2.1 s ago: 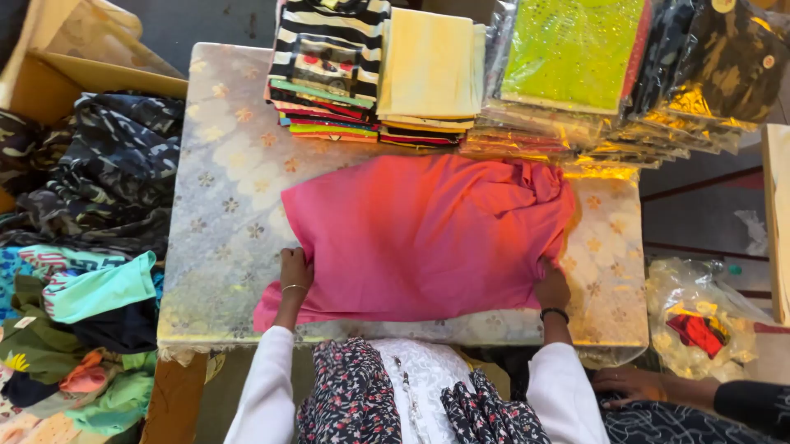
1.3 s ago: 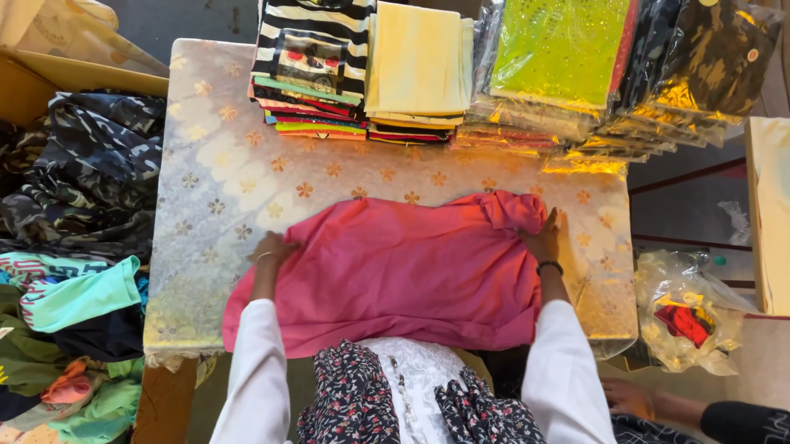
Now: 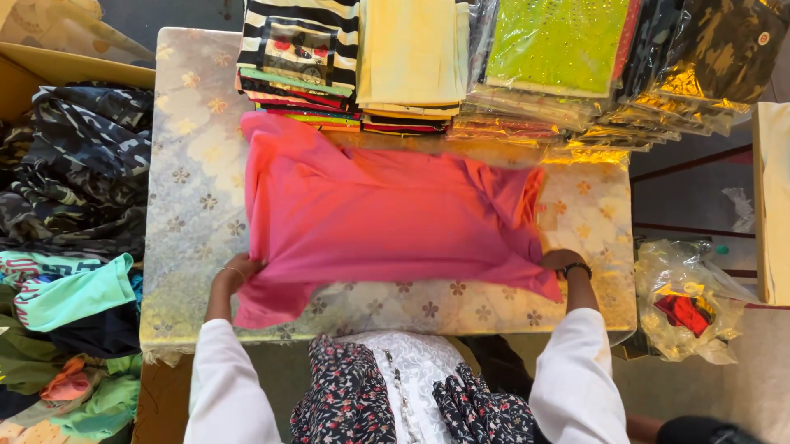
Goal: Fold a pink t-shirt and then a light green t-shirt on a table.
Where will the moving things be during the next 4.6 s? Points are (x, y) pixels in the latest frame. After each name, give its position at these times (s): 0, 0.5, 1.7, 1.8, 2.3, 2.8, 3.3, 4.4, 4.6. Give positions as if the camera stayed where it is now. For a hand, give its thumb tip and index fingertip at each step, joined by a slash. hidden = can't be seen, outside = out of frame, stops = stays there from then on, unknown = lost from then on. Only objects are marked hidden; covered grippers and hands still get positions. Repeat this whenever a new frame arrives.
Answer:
pink t-shirt: (393, 220) (395, 249) (386, 257) (381, 261) (375, 257) (401, 260) (410, 240) (392, 249) (388, 226)
left hand: (265, 253)/(263, 254) (276, 202)/(274, 189) (352, 326)/(358, 321) (348, 316)/(354, 314) (293, 173)/(308, 158) (244, 217)/(249, 212) (250, 198)/(263, 188) (259, 187)/(253, 182) (282, 141)/(272, 142)
right hand: (537, 264)/(545, 268) (527, 238)/(543, 206) (538, 299)/(547, 302) (539, 298)/(548, 304) (494, 198)/(499, 163) (594, 214)/(603, 209) (610, 194)/(619, 183) (552, 214)/(565, 208) (528, 169)/(543, 158)

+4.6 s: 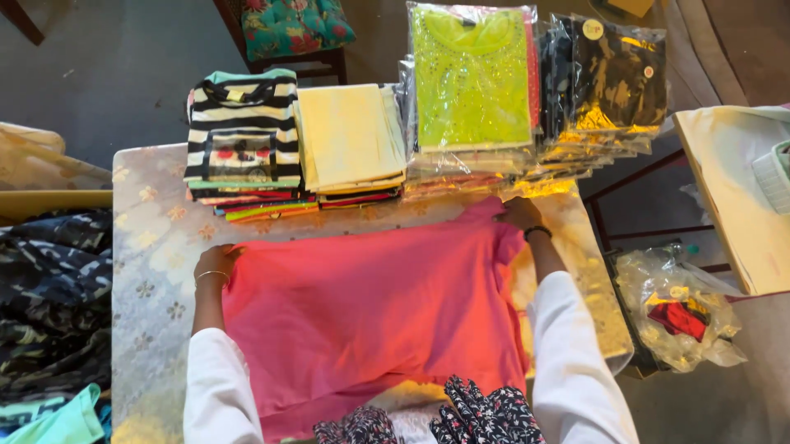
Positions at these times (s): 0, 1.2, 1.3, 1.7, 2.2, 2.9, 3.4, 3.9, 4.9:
pink t-shirt: (368, 308) (342, 290) (344, 292) (331, 306) (334, 323) (356, 327) (365, 312) (363, 302) (358, 320)
left hand: (248, 249)/(239, 250) (395, 314)/(393, 306) (428, 290)/(427, 287) (477, 240)/(458, 227) (488, 211)/(476, 206) (469, 409)/(472, 410) (508, 398)/(511, 413) (488, 365)/(496, 375) (209, 435)/(213, 430)
right hand: (491, 223)/(503, 208) (507, 321)/(514, 316) (512, 323)/(514, 318) (529, 325)/(531, 323) (526, 332)/(525, 333) (528, 336)/(538, 334) (543, 364)/(535, 351) (517, 373)/(510, 358) (516, 382)/(516, 387)

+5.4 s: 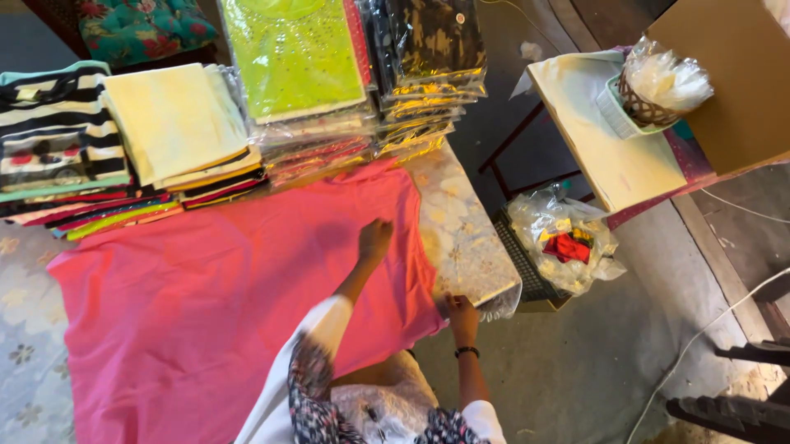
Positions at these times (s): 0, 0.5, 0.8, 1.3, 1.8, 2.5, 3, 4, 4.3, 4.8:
pink t-shirt: (247, 308) (244, 302) (251, 338) (285, 315) (310, 308) (314, 310) (291, 294) (278, 280) (271, 284) (263, 275)
left hand: (394, 220)/(387, 227) (420, 152)/(412, 161) (407, 186)/(396, 172) (404, 211)/(400, 218) (116, 289)/(58, 313) (107, 274)/(67, 278) (162, 415)/(125, 426) (68, 410)/(67, 400) (70, 388)/(57, 390) (107, 386)/(100, 392)
right hand: (447, 291)/(453, 298) (446, 297)/(452, 296) (468, 286)/(469, 285) (475, 268)/(482, 262) (352, 202)/(348, 189) (371, 213)/(374, 189) (455, 287)/(478, 272) (464, 255)/(459, 251) (463, 242)/(462, 233) (446, 252)/(449, 258)

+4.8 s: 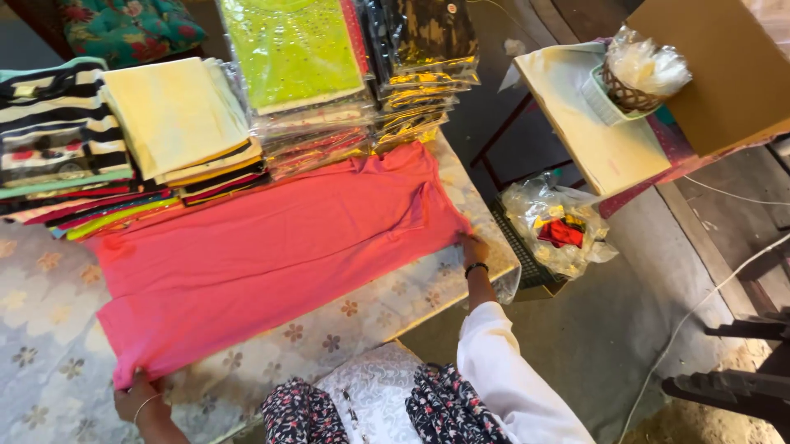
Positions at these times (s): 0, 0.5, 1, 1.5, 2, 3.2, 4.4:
pink t-shirt: (284, 253) (290, 272) (288, 276) (294, 282) (290, 299) (304, 300) (293, 311)
left hand: (140, 357)/(133, 362) (137, 390)/(111, 410) (372, 310)/(377, 293) (383, 226)/(384, 210) (416, 182)/(413, 178) (441, 169)/(434, 159) (462, 283)/(468, 270)
right hand: (458, 231)/(461, 236) (474, 250)/(479, 252) (472, 256)/(477, 260) (481, 261)/(483, 265) (490, 269)/(504, 262) (447, 204)/(455, 196) (479, 225)/(467, 215)

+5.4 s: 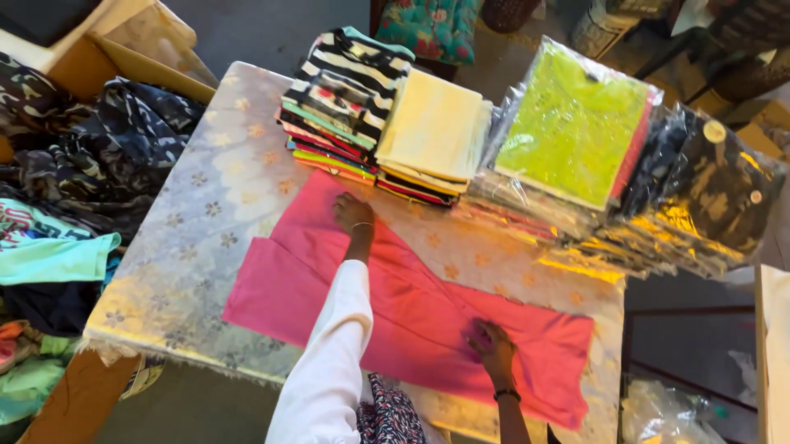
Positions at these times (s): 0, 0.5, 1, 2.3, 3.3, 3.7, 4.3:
pink t-shirt: (407, 314) (410, 326) (402, 336) (380, 327) (377, 322) (379, 321) (351, 265)
left hand: (365, 201)/(346, 198) (292, 222)/(289, 224) (244, 270)/(229, 261) (273, 241)/(267, 233) (264, 257)/(244, 249) (245, 260)/(262, 236) (214, 207)/(211, 179)
right hand: (468, 338)/(478, 319) (483, 334)/(486, 326) (487, 338)/(484, 333) (488, 329)/(496, 317) (516, 329)/(527, 307) (519, 321)/(524, 317) (504, 281)/(514, 262)

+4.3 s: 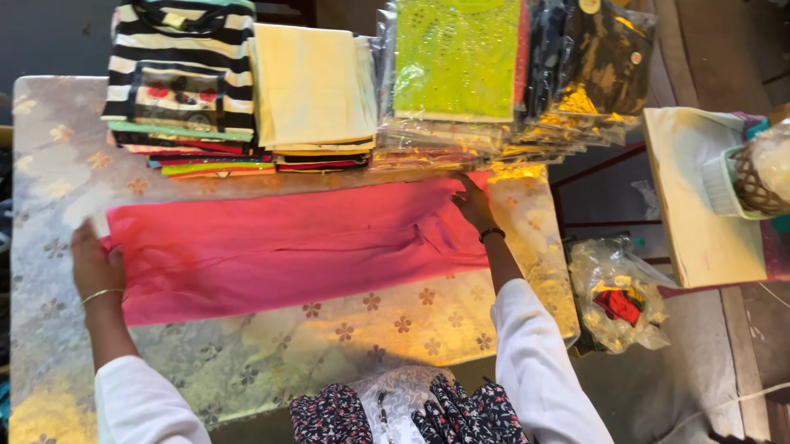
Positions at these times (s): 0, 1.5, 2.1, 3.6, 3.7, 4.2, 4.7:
pink t-shirt: (302, 244) (315, 285) (314, 294) (312, 282) (306, 282) stops
left hand: (114, 250)/(90, 221) (255, 325)/(251, 314) (458, 279)/(460, 277) (425, 242)/(427, 223) (416, 245)/(418, 226) (391, 230)/(383, 219) (303, 262)/(279, 281)
right hand: (453, 195)/(456, 174) (502, 302)/(517, 287) (521, 294)/(523, 287) (481, 237)/(488, 240) (480, 236)/(485, 241) (486, 235)/(483, 234) (480, 266)/(490, 260)

